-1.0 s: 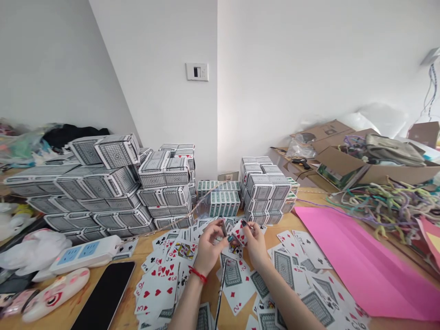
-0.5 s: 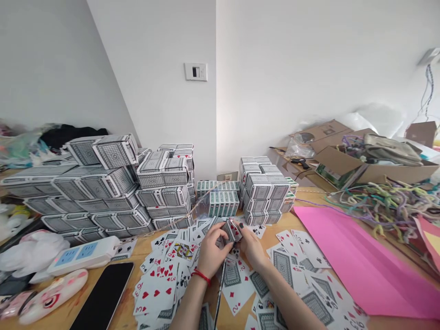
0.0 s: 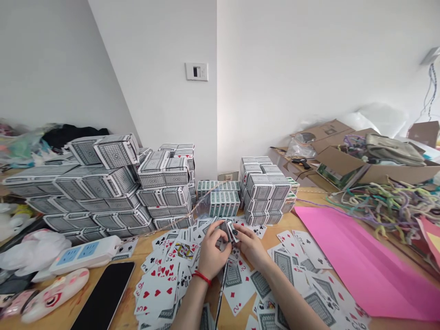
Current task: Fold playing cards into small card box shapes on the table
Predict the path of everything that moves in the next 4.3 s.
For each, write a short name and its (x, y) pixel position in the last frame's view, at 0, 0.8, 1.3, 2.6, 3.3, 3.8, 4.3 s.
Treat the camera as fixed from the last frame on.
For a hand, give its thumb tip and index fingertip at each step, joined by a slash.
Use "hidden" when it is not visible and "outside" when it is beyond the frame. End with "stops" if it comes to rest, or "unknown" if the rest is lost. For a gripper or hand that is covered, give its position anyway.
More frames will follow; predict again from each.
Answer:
left hand: (226, 244)/(228, 244) (224, 246)/(226, 246) (225, 247)/(227, 247) (231, 249)/(234, 253) (232, 249)/(235, 252) (231, 245)/(235, 244) (229, 241)/(230, 233)
right hand: (236, 233)/(231, 225) (233, 236)/(232, 224) (232, 239)/(231, 226) (235, 235)/(231, 231) (235, 235)/(236, 219) (232, 240)/(231, 229) (231, 239)/(238, 220)

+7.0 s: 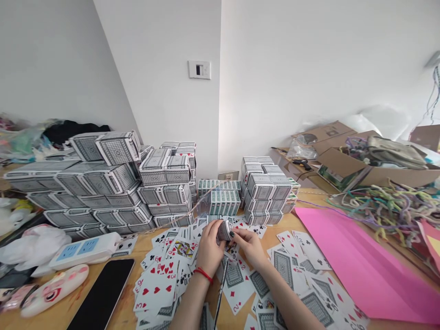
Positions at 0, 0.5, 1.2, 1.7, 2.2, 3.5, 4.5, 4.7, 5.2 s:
folded playing card box piece: (225, 231) (225, 232) (225, 232) (225, 234) (226, 234) (225, 238) (227, 240) stops
left hand: (220, 241)/(224, 222) (221, 240)/(224, 222) (221, 241)/(225, 222) (221, 243)/(226, 223) (221, 243)/(227, 223) (225, 233)/(224, 227) (220, 231)/(223, 239) (220, 231)/(222, 242) (226, 236)/(225, 248)
right hand: (233, 234)/(227, 232) (233, 235)/(227, 234) (233, 235)/(228, 238) (232, 236)/(230, 241) (234, 235)/(229, 240) (228, 243)/(232, 245) (228, 236)/(230, 245) (232, 231)/(232, 245) (236, 228)/(236, 244)

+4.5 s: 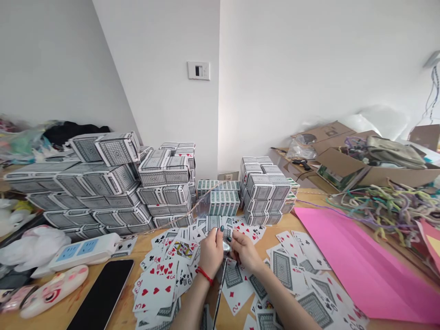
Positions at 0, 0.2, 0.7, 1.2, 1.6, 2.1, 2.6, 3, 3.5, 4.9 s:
folded playing card box piece: (226, 240) (226, 241) (229, 241) (211, 222) stops
six of hearts playing card: hidden hidden hidden hidden hidden (233, 233) (232, 234) (233, 234) (220, 223) (228, 227)
left hand: (220, 232)/(222, 240) (220, 232)/(221, 243) (225, 236)/(225, 248) (210, 227)/(212, 237) (212, 228)/(200, 218) (219, 231)/(220, 230) (223, 238)/(226, 232) (226, 238)/(227, 235) (213, 226)/(212, 237) (220, 231)/(220, 237)
right hand: (228, 236)/(230, 245) (231, 231)/(232, 245) (235, 229)/(235, 244) (241, 231)/(241, 227) (237, 236)/(241, 230) (235, 237)/(237, 229) (233, 241)/(236, 226) (235, 243)/(235, 228) (230, 241)/(241, 222) (228, 238)/(246, 215)

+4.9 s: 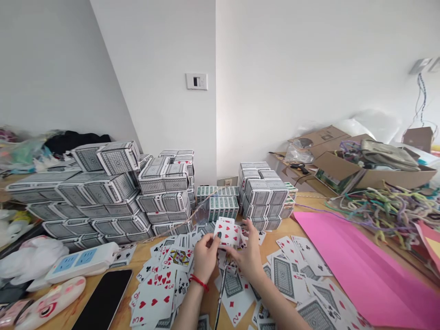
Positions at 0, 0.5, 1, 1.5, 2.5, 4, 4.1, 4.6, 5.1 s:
six of hearts playing card: (228, 234) (228, 232) (227, 240) (228, 239) stops
second playing card: (226, 223) (223, 220) (231, 231) (234, 236) (238, 236) stops
left hand: (220, 237)/(220, 244) (222, 238)/(223, 239) (221, 239)/(222, 232) (225, 242)/(224, 244) (221, 240)/(223, 247) (224, 239)/(227, 232) (225, 239)/(227, 233) (225, 240)/(226, 238) (222, 236)/(226, 237)
right hand: (229, 244)/(246, 221) (237, 237)/(234, 242) (239, 235)/(238, 239) (237, 235)/(241, 245) (236, 239)/(234, 237) (238, 238)/(239, 241) stops

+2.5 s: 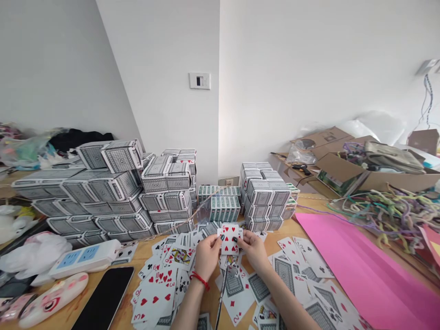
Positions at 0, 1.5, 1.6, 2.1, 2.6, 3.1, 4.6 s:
left hand: (222, 239)/(224, 247) (225, 239)/(228, 232) (226, 239)/(228, 233) (226, 240)/(227, 238) (223, 235)/(227, 237) (223, 236)/(225, 239) (224, 239)/(222, 247)

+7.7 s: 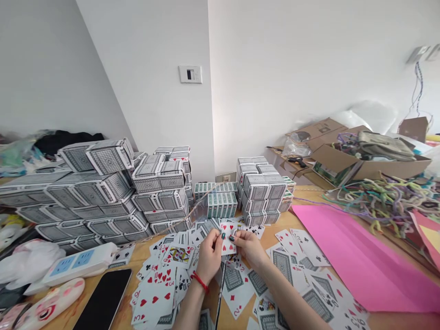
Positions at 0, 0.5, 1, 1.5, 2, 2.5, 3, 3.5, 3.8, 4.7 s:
six of hearts playing card: (228, 238) (219, 242) (215, 242) (222, 238) (226, 244) (225, 244) (226, 245) (227, 247) (225, 249) (226, 258)
left hand: (222, 237)/(220, 246) (228, 241)/(226, 237) (225, 237)/(224, 235) (216, 230)/(222, 232) (220, 237)/(224, 234) (219, 236)/(221, 232) (220, 237)/(222, 231) (221, 238)/(223, 232) (219, 238)/(221, 235) (221, 241)/(225, 242)
right hand: (231, 237)/(238, 241) (225, 244)/(231, 246) (225, 250)/(228, 251) (228, 241)/(234, 242) (234, 235)/(233, 236) (233, 236)/(236, 239) (233, 236)/(236, 239) (234, 237)/(234, 236) (233, 240)/(234, 238) (234, 243)/(233, 247)

